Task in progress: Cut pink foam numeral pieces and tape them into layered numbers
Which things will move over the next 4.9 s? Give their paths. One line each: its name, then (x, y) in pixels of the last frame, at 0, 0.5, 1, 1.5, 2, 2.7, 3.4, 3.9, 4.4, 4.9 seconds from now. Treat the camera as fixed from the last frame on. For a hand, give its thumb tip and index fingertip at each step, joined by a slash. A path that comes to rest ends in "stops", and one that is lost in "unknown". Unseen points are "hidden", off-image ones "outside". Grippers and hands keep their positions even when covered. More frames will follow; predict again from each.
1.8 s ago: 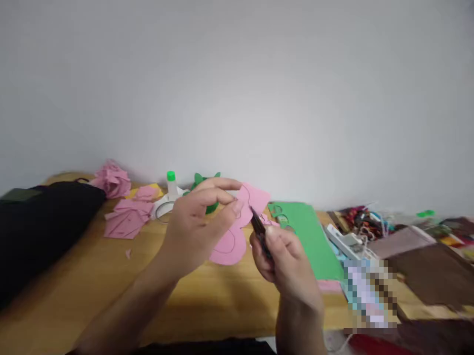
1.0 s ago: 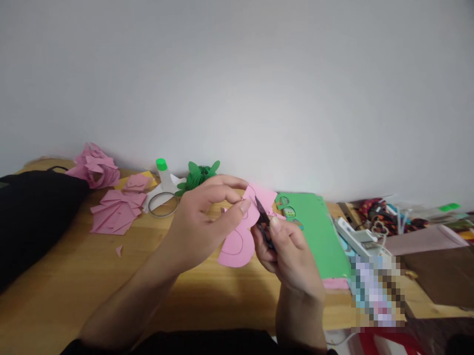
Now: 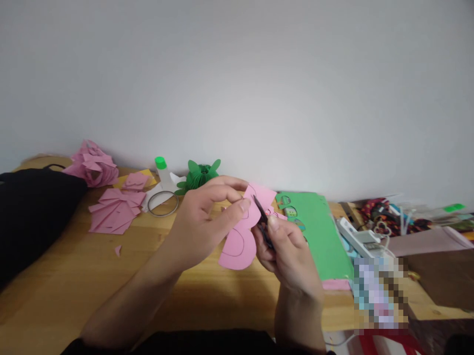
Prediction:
black thread snips: (264, 221) (267, 222) (269, 221) (263, 204) (262, 201) (261, 203) (267, 226) (267, 230) (268, 235) (268, 242)
pink foam piece with a drawn numeral 3: (244, 230) (251, 235) (257, 234) (263, 236) (264, 233) (261, 234) (253, 240) (250, 248) (248, 259) (240, 271)
left hand: (245, 201)/(247, 216) (250, 208)/(252, 226) (252, 208)/(249, 232) (254, 208)/(256, 230) (256, 207)/(260, 227) (254, 207)/(257, 224) (251, 206)/(248, 227) (255, 211)/(250, 232) (255, 218)/(251, 240) (254, 228)/(248, 248)
right hand: (269, 215)/(262, 248) (272, 215)/(263, 250) (274, 215)/(267, 247) (271, 215)/(263, 250) (271, 213)/(261, 246) (270, 217)/(263, 249) (271, 222)/(263, 256) (273, 225)/(270, 263) (275, 231)/(273, 269) (279, 238)/(278, 277)

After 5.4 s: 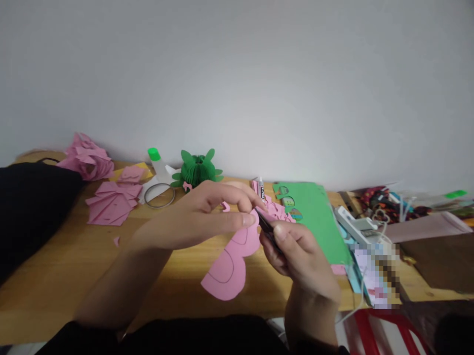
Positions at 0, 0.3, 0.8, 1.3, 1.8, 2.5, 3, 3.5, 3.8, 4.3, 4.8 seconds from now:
black thread snips: (268, 228) (292, 234) (320, 216) (325, 212) (298, 212) (289, 208) (291, 209) (291, 208) (292, 209) (291, 210) (293, 213)
pink foam piece with a drawn numeral 3: (234, 253) (262, 253) (296, 218) (293, 202) (271, 172) (268, 181) (269, 182) (270, 181) (272, 181) (272, 180) (277, 178)
left hand: (257, 215)/(240, 235) (285, 221)/(276, 239) (313, 207)/(302, 207) (295, 190)/(286, 195) (287, 178)/(269, 184) (283, 185)/(273, 199) (284, 186)/(273, 206) (285, 186)/(275, 205) (283, 188)/(277, 204) (289, 184)/(276, 199) (291, 181)/(278, 193)
right hand: (274, 225)/(276, 261) (301, 230)/(297, 264) (325, 212)/(315, 230) (313, 212)/(302, 220) (305, 214)/(279, 226) (294, 203)/(270, 228) (295, 204)/(274, 233) (296, 204)/(274, 232) (298, 205)/(275, 232) (297, 207)/(277, 235) (298, 211)/(278, 238)

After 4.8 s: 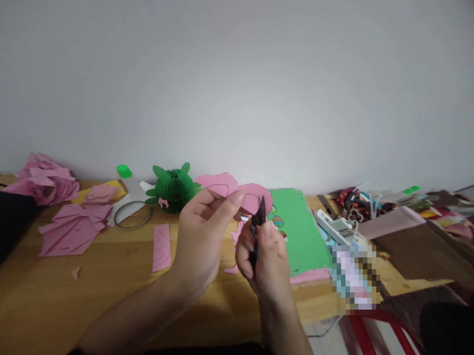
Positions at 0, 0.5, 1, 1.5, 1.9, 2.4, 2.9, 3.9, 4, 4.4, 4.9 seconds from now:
pink foam piece with a drawn numeral 3: (236, 189) (241, 192) (243, 193) (242, 191) (243, 188) (246, 183) (248, 187) (254, 187) (255, 187) (258, 188) (259, 190)
left hand: (248, 192)/(239, 204) (255, 204)/(248, 219) (256, 210)/(250, 216) (250, 206)/(240, 218) (250, 205)/(237, 216) (245, 202)/(236, 213) (247, 204)/(239, 213) (248, 206)/(243, 216) (249, 207)/(244, 215) (248, 202)/(242, 211) (247, 200)/(242, 207)
right hand: (261, 220)/(247, 249) (266, 223)/(252, 254) (265, 224)/(254, 255) (264, 220)/(252, 252) (263, 222)/(250, 253) (259, 226)/(249, 259) (262, 226)/(248, 256) (263, 223)/(252, 257) (262, 223)/(253, 257) (260, 225)/(251, 258) (258, 225)/(249, 259)

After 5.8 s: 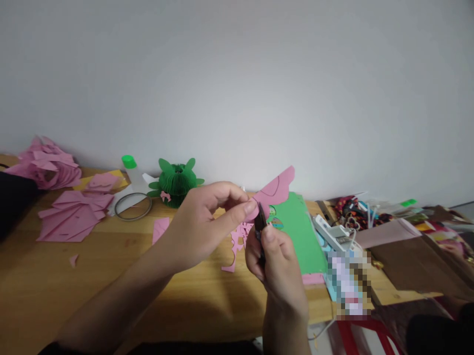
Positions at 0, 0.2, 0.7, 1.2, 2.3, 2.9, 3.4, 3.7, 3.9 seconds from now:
black thread snips: (261, 224) (260, 224) (260, 225) (258, 227) (275, 234) (275, 229) (260, 245) (250, 243) (242, 240)
pink foam piece with a drawn numeral 3: (272, 195) (273, 198) (270, 202) (269, 204) (288, 222) (259, 221) (251, 201) (232, 200) (218, 199)
left hand: (255, 205)/(253, 219) (254, 205)/(253, 218) (253, 206)/(253, 221) (250, 208)/(251, 224) (270, 220)/(262, 231) (257, 207)/(257, 207) (249, 214)/(253, 210) (227, 214)/(235, 207) (217, 214)/(221, 207)
right hand: (265, 226)/(256, 259) (265, 225)/(255, 260) (264, 224)/(257, 257) (263, 226)/(257, 259) (280, 234)/(277, 266) (279, 221)/(267, 239) (245, 237)/(248, 248) unknown

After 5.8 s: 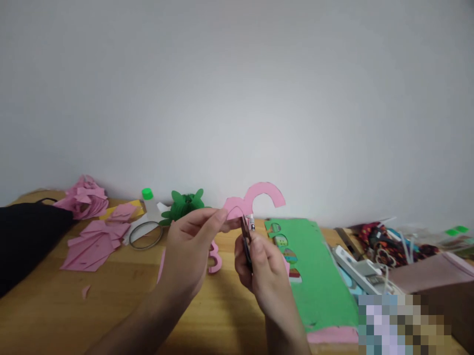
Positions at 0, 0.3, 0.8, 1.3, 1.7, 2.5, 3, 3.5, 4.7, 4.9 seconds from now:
black thread snips: (247, 240) (260, 239) (266, 241) (266, 241) (265, 241) (261, 242) stops
pink foam piece with a drawn numeral 3: (250, 199) (266, 211) (272, 213) (272, 214) (271, 215) (269, 220) (268, 225) (267, 229) (254, 223) (250, 225)
left hand: (227, 209)/(228, 222) (240, 222)/(241, 231) (247, 227)/(253, 234) (245, 226)/(255, 233) (244, 226)/(250, 233) (239, 221)/(241, 228) (237, 220)/(238, 226) (240, 217)/(241, 229) (247, 219)/(246, 229) (247, 224)/(246, 234)
right hand: (248, 234)/(237, 259) (271, 234)/(250, 268) (277, 236)/(258, 274) (271, 238)/(258, 274) (271, 237)/(261, 273) (269, 237)/(261, 273) (267, 237)/(260, 275) (264, 240)/(260, 277) (269, 237)/(259, 273) (267, 233)/(259, 269)

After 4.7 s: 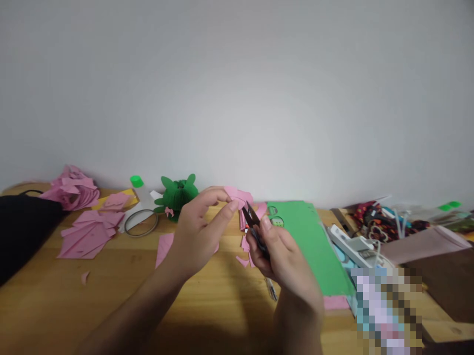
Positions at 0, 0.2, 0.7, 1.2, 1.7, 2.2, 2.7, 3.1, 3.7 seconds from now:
black thread snips: (253, 222) (250, 221) (237, 220) (234, 221) (235, 223) (236, 226) stops
pink foam piece with a drawn numeral 3: (244, 203) (240, 205) (226, 207) (222, 207) (225, 209) (226, 210) stops
left hand: (237, 199)/(236, 210) (237, 205)/(237, 214) (226, 210)/(225, 220) (221, 212)/(222, 223) (225, 214)/(221, 226) (224, 215)/(222, 228) (223, 214)/(218, 231) (225, 216)/(220, 230) (224, 220)/(218, 231)
right hand: (259, 215)/(250, 251) (257, 212)/(251, 248) (241, 212)/(238, 250) (237, 213)/(238, 252) (238, 215)/(241, 254) (237, 218)/(244, 257) (237, 220)/(246, 257) (235, 220)/(244, 257) (235, 221)/(249, 257)

